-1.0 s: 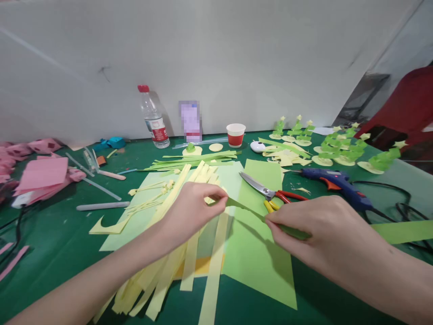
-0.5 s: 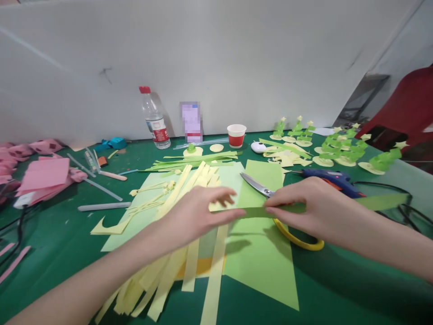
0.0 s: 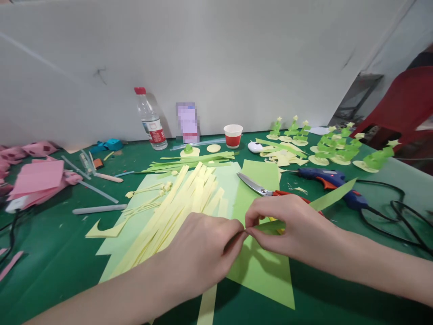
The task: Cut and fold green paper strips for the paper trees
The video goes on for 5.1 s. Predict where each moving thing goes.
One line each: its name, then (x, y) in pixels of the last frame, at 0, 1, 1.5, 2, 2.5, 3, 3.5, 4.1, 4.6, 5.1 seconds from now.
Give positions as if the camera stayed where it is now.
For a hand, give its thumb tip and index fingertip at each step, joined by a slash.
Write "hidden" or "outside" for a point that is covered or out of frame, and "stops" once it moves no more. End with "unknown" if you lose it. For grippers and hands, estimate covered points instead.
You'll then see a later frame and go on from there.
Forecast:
folded green paper strip: (272, 227) (233, 220) (235, 238) (233, 211) (229, 183) (191, 176) (241, 208) (239, 204) (239, 217) (230, 197)
left hand: (240, 232)/(230, 252) (204, 223)/(195, 239) unknown
right hand: (254, 226)/(250, 235) (262, 202)/(259, 206) (255, 235)/(252, 245) (271, 202)/(270, 211) (295, 162)/(303, 170) (279, 157)/(276, 163) (246, 191)/(257, 207) (241, 210)/(240, 210) (242, 209)/(255, 210) unknown

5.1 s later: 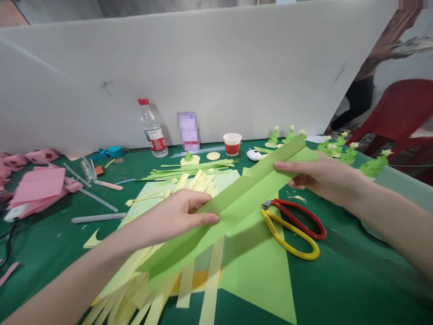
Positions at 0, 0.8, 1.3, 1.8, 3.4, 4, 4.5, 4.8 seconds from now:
folded green paper strip: (230, 206) (253, 215) (258, 239) (147, 225) (250, 197) (249, 231) (248, 217) (249, 239)
left hand: (224, 221)/(196, 222) (241, 231)/(246, 214) (239, 238)/(252, 238) (231, 231)/(246, 233) (220, 203)/(217, 216) (235, 230)/(230, 247) (192, 191)/(218, 190) (240, 233)/(248, 238)

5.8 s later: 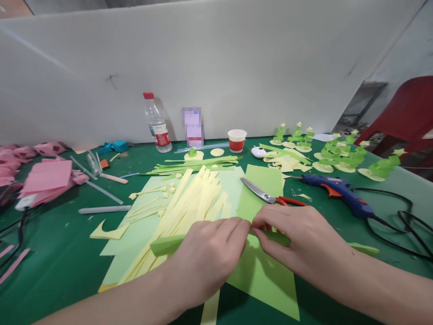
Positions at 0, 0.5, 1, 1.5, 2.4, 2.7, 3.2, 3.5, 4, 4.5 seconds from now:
folded green paper strip: (271, 237) (259, 207) (258, 210) (260, 244) (270, 244) (270, 241) (268, 203) (264, 206) (249, 221) (260, 235)
left hand: (240, 234)/(246, 237) (216, 200)/(221, 208) (196, 190)/(200, 197) (253, 234)/(256, 244) (244, 234)/(246, 248) (243, 235)/(246, 249) (213, 192)/(217, 201) unknown
right hand: (260, 225)/(258, 237) (280, 208)/(280, 218) (290, 214)/(289, 224) (274, 233)/(273, 250) (267, 232)/(266, 249) (265, 229)/(266, 246) (290, 204)/(294, 217) (289, 208)/(293, 219) (266, 215)/(259, 220) (265, 232)/(265, 243)

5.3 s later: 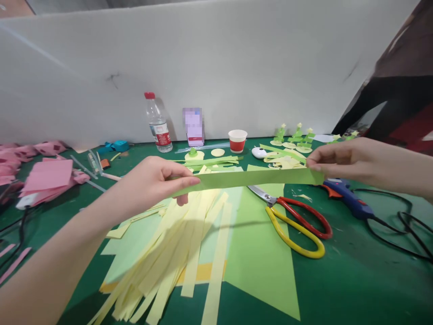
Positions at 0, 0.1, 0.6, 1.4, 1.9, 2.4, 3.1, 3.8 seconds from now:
folded green paper strip: (244, 179) (240, 178) (256, 227) (251, 193) (217, 136) (235, 226) (238, 189) (218, 192)
left hand: (202, 184)/(184, 206) (201, 183)/(186, 204) (248, 229)/(239, 248) (210, 190)/(198, 211) (175, 163)/(173, 175) (245, 209)/(244, 229) (215, 209)/(204, 220) (231, 200)/(245, 216)
right hand: (305, 167)/(313, 179) (311, 164)/(321, 178) (261, 220)/(256, 228) (284, 190)/(302, 200) (324, 145)/(331, 164) (250, 188)/(261, 206) (305, 159)/(300, 156) (243, 208)/(230, 204)

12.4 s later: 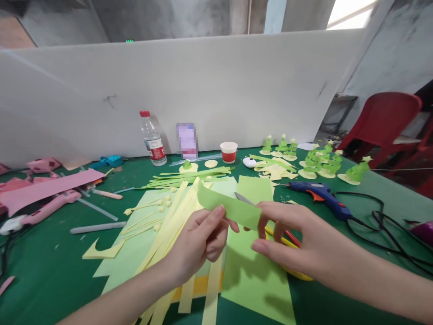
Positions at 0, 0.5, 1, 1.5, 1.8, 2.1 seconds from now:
folded green paper strip: (229, 208) (269, 193) (225, 244) (221, 242) (236, 238) (246, 240)
left hand: (234, 205)/(236, 238) (207, 191)/(222, 190) (225, 191)/(234, 193) (234, 205)/(234, 207) (242, 222)/(241, 227) (231, 204)/(234, 223)
right hand: (250, 234)/(248, 239) (300, 84)/(341, 107) (222, 168)/(250, 175) (223, 182)/(237, 188) (221, 183)/(231, 193) (221, 184)/(229, 193)

